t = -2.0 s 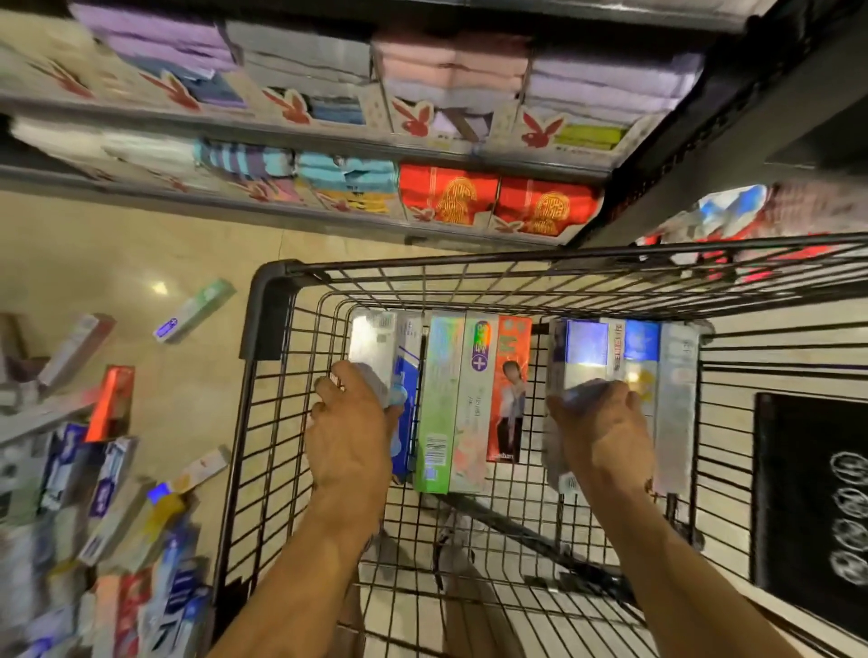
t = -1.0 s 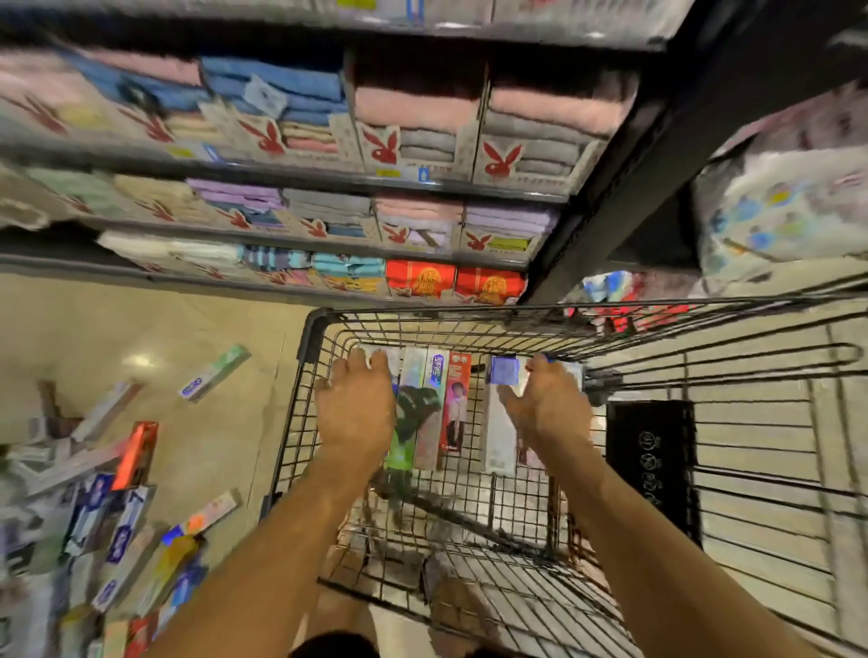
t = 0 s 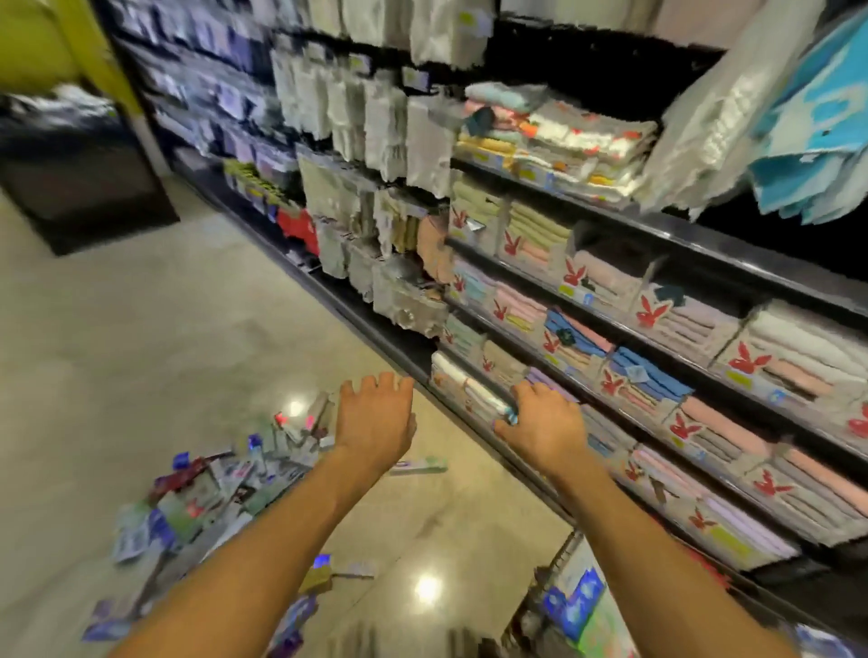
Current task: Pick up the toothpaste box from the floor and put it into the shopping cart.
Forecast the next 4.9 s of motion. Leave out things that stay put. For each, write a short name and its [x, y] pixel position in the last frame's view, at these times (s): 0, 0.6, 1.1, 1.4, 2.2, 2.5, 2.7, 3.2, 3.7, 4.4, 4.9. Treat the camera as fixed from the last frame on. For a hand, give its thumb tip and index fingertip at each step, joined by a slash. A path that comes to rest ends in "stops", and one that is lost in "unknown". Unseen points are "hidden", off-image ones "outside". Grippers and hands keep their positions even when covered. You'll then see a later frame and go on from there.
white and light-blue toothpaste box: hidden outside outside outside outside [221, 650] [197, 611] [183, 470] [387, 478] [655, 571] [602, 548]
blue and silver Crest toothpaste box: hidden [276, 624] [276, 624] [276, 624] [275, 635] [263, 593] [248, 554] [287, 449] [500, 503] outside outside
left hand: [413, 412]/[404, 388] [164, 513]/[150, 486] [172, 637]/[158, 617] outside outside outside [200, 645]/[173, 637] [190, 503]/[156, 476] [388, 504]/[366, 470] [653, 594]/[627, 559] [603, 583]/[592, 545]
right hand: [491, 418]/[514, 392] [250, 489]/[271, 453] [252, 582]/[258, 551] [283, 613]/[276, 592] [300, 619]/[294, 608] [284, 597]/[287, 582] [268, 566]/[275, 549] [282, 483]/[305, 472] [477, 555]/[503, 561] outside outside

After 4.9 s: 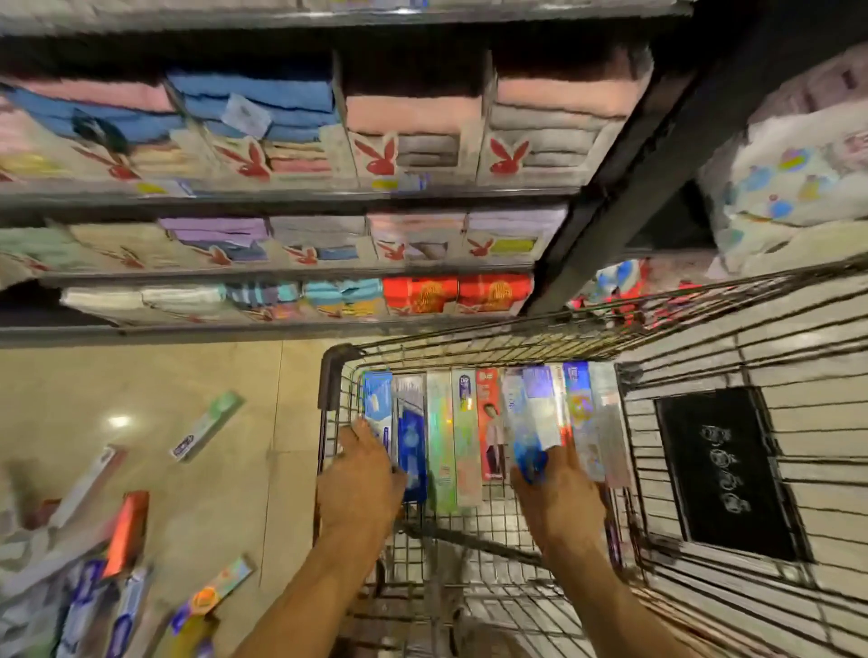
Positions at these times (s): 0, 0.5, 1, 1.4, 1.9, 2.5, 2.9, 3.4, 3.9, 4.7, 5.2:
white and light-blue toothpaste box: [377, 418] [382, 404] [388, 436] stops
blue and silver Crest toothpaste box: [522, 429] [513, 411] [512, 425] stops
left hand: [400, 462]/[362, 429] [401, 446]/[364, 400] [396, 440]/[385, 391] [326, 479]/[301, 406] unknown
right hand: [517, 466]/[541, 468] [499, 427]/[530, 429] [538, 424]/[561, 407] [627, 406]/[665, 350] unknown

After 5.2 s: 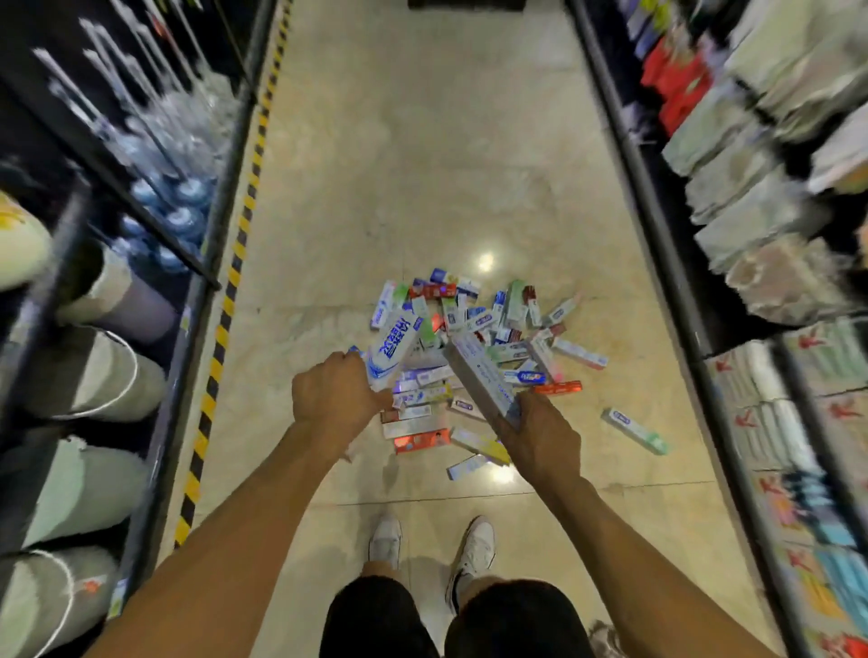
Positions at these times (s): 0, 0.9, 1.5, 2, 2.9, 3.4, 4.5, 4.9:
white toothpaste box with large blue lettering: [385, 357] outside outside outside outside outside outside hidden
white toothpaste box with dark-blue end: [484, 381] outside hidden outside outside outside outside outside
left hand: [394, 389]/[359, 378] outside outside outside outside outside outside outside
right hand: [490, 409]/[514, 420] outside unknown

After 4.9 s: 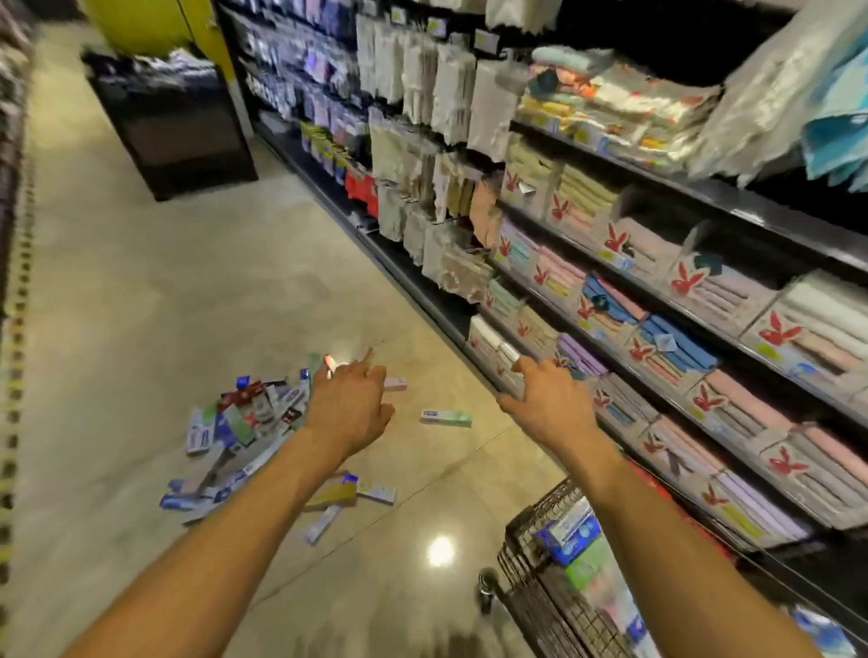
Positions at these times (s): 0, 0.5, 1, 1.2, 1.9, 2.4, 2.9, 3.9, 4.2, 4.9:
slim red toothpaste box: [376, 417] [376, 417] [376, 417] [376, 417] [379, 414] [388, 423] [395, 364] [487, 314] [569, 388] [671, 509]
white and green toothpaste box: [445, 418] [445, 418] [445, 418] [445, 418] [444, 416] [442, 423] [433, 368] [562, 364] [654, 493] outside
left hand: [386, 404]/[378, 376] [355, 338]/[345, 321] [351, 305]/[351, 296] [363, 331]/[357, 324] [380, 413]/[372, 409] [389, 423]/[381, 406] [394, 362]/[387, 355] [464, 312]/[465, 298] [548, 395]/[543, 372] [674, 530]/[663, 497]
right hand: [496, 394]/[518, 370] [436, 340]/[455, 323] [412, 315]/[423, 305] [411, 342]/[420, 332] [432, 423]/[439, 408] [443, 423]/[445, 416] [428, 370]/[440, 365] [522, 363]/[564, 377] [610, 492]/[659, 527] outside

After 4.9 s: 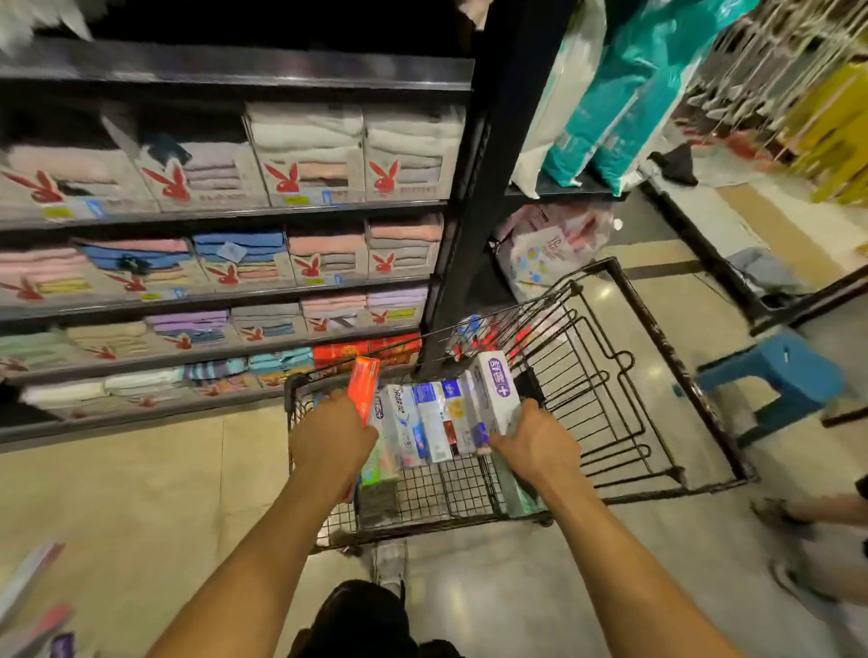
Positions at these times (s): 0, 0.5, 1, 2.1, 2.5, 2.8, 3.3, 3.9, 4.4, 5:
slim red toothpaste box: [359, 397] [372, 417] [382, 418] [384, 427] stops
white and green toothpaste box: [503, 414] [479, 402] [471, 402] [466, 408] stops
left hand: [371, 427]/[344, 410] [387, 422]/[365, 419] [393, 414]/[377, 417] [415, 323]/[391, 312] [205, 422]/[158, 412] outside outside outside outside outside
right hand: [481, 432]/[518, 421] [472, 407]/[486, 408] [459, 404]/[477, 401] [475, 292]/[480, 275] [300, 333]/[301, 291] outside outside outside outside outside

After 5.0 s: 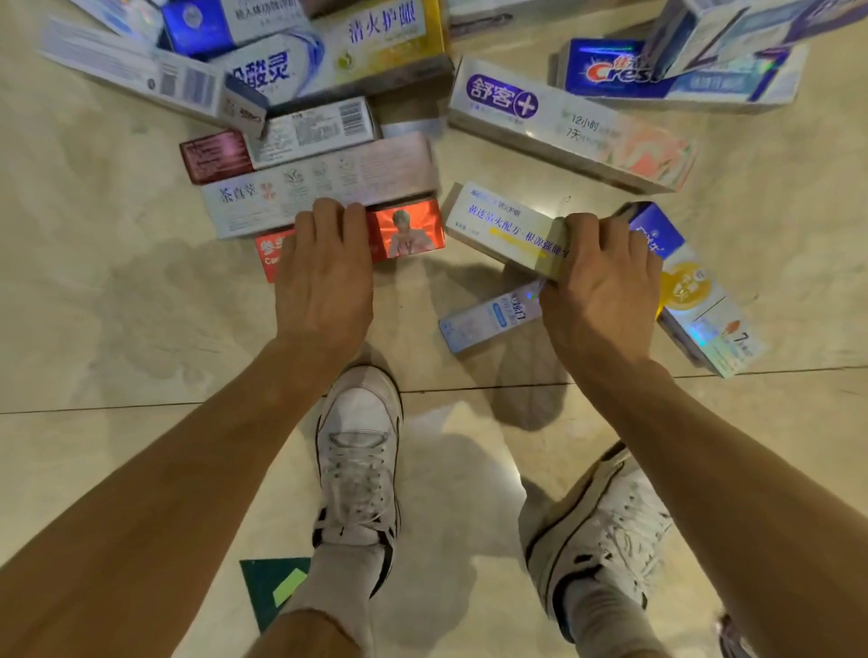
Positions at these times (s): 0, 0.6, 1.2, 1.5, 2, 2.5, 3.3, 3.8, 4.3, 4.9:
white and yellow toothpaste box: [549, 247] [653, 251] hidden hidden hidden hidden hidden outside outside hidden
left hand: [337, 274]/[345, 224] [327, 300]/[288, 234] unknown
right hand: [572, 278]/[579, 240] [660, 342]/[743, 279] unknown

